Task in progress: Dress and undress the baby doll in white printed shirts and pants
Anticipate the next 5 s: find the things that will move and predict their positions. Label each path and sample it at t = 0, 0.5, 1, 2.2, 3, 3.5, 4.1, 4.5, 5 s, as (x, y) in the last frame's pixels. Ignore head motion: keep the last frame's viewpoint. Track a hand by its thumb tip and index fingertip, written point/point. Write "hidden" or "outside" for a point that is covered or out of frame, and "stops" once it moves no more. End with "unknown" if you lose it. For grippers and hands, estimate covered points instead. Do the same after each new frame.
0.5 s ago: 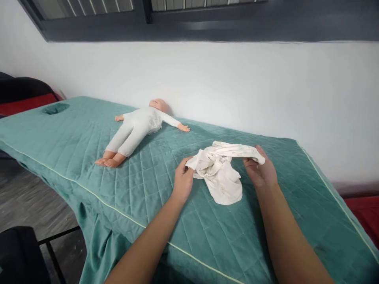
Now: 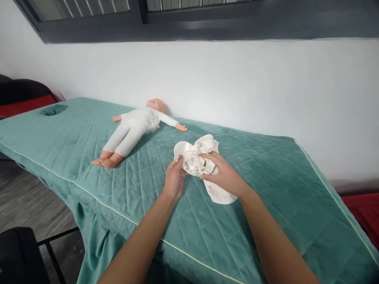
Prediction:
white printed baby shirt: (210, 175) (210, 172) (209, 170) (208, 172) (205, 173) (215, 180) outside outside (248, 175)
white printed baby pants: (198, 158) (250, 145) (239, 155) (341, 228) (359, 245) stops
left hand: (185, 154)/(189, 154) (168, 153)/(177, 149) (169, 153)/(177, 150) (175, 155)/(178, 153) (178, 164)/(177, 158) (194, 182)/(195, 166) (346, 203)/(305, 190) (360, 214)/(315, 194) (177, 128)/(190, 122)
right hand: (202, 175)/(200, 157) (263, 147)/(269, 146) (236, 154)/(247, 139) (335, 233)/(334, 213) (237, 159)/(238, 152) (227, 157)/(232, 158) unknown

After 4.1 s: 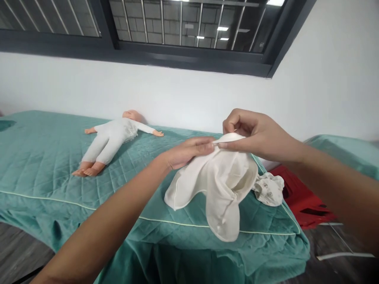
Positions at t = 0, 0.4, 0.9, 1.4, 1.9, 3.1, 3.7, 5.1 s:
white printed baby shirt: (214, 177) (210, 184) (199, 151) (189, 166) (183, 174) (187, 155) stops
left hand: (216, 146)/(217, 150) (220, 148)/(213, 147) (157, 131)/(165, 126) (152, 145)/(152, 142) (171, 158)/(170, 157) (178, 141)/(174, 136) stops
right hand: (219, 147)/(232, 137) (217, 157)/(218, 153) (233, 142)/(227, 143) (233, 141)/(225, 140) (192, 159)/(194, 155) (194, 144)/(202, 137) (195, 144)/(201, 140) (194, 145)/(199, 141)

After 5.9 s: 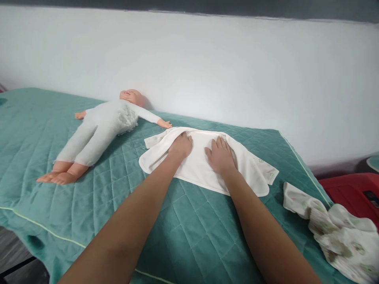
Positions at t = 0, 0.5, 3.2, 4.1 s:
white printed baby shirt: (201, 160) (201, 160) (209, 157) (212, 159)
left hand: (190, 136)/(184, 132) (190, 136)/(184, 133) (141, 127)/(147, 120) (143, 126)/(150, 123)
right hand: (207, 148)/(213, 139) (205, 147)/(211, 139) (184, 136)/(185, 127) (185, 139)/(186, 130)

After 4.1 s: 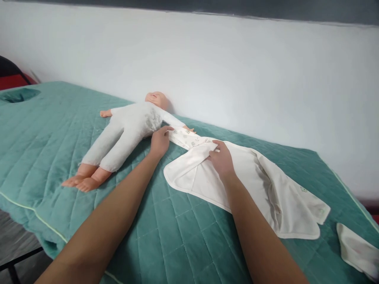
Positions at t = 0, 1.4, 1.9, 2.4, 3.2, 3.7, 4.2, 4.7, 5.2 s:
white printed baby shirt: (243, 180) (248, 182) (249, 182) (250, 184) (242, 181) (242, 181) (243, 180) (242, 180) (246, 179)
left hand: (167, 133)/(173, 130) (212, 183)/(213, 181) (210, 187)/(212, 181) (209, 186)/(202, 183) (178, 162)/(172, 160) (176, 163)/(172, 160) (179, 145)/(179, 145) (196, 162)/(199, 164) (198, 160)/(199, 158)
right hand: (212, 153)/(212, 141) (222, 155)/(218, 151) (210, 156)/(216, 150) (219, 154)/(226, 159) (201, 150)/(202, 141) (202, 150)/(200, 141) (213, 149)/(205, 146) (211, 152)/(205, 141) (209, 164)/(209, 150)

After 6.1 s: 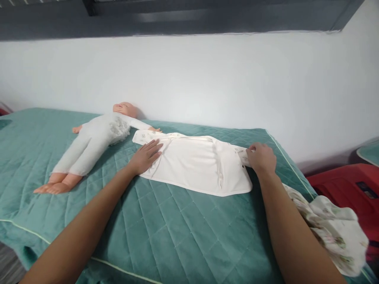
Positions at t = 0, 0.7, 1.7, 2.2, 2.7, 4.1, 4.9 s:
baby doll with white cloth body: (104, 130) (104, 130) (104, 130) (99, 125) (95, 109) (199, 150) (201, 154)
white printed baby shirt: (192, 163) (190, 159) (190, 159) (190, 159) (190, 159) (169, 168) (171, 162)
left hand: (160, 153)/(163, 145) (160, 152)/(163, 143) (87, 137)/(89, 128) (78, 128)/(98, 134) (68, 113)/(83, 114) (165, 145)/(166, 146) (153, 139)/(153, 139)
right hand: (249, 149)/(249, 148) (199, 161)/(199, 148) (159, 147)/(160, 138) unknown

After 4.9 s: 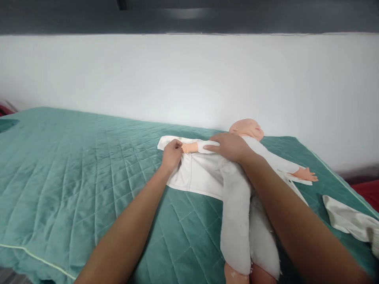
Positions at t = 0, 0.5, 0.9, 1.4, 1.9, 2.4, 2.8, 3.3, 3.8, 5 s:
baby doll with white cloth body: (244, 167) (241, 167) (242, 167) (240, 161) (235, 159) (232, 160) (227, 160) (227, 162) (230, 162) (237, 159)
white printed baby shirt: (203, 174) (200, 175) (199, 173) (198, 169) (201, 159) (207, 150) (218, 162) (216, 166) (212, 161) (212, 161)
left hand: (183, 148)/(183, 147) (191, 146)/(189, 151) (185, 146)/(185, 147) (188, 153)/(185, 153) (217, 143)/(218, 148) (242, 154)/(238, 152) (217, 178)/(217, 175) (205, 177)/(204, 178) (208, 200)/(207, 184) (276, 162)/(279, 164)
right hand: (205, 144)/(210, 144) (202, 145)/(209, 146) (206, 142)/(210, 139) (271, 158)/(273, 155) (261, 156)/(258, 148) (250, 159)/(248, 147) (248, 157)/(246, 146) (248, 158)/(245, 147) (249, 157)/(245, 147) (252, 166)/(247, 145)

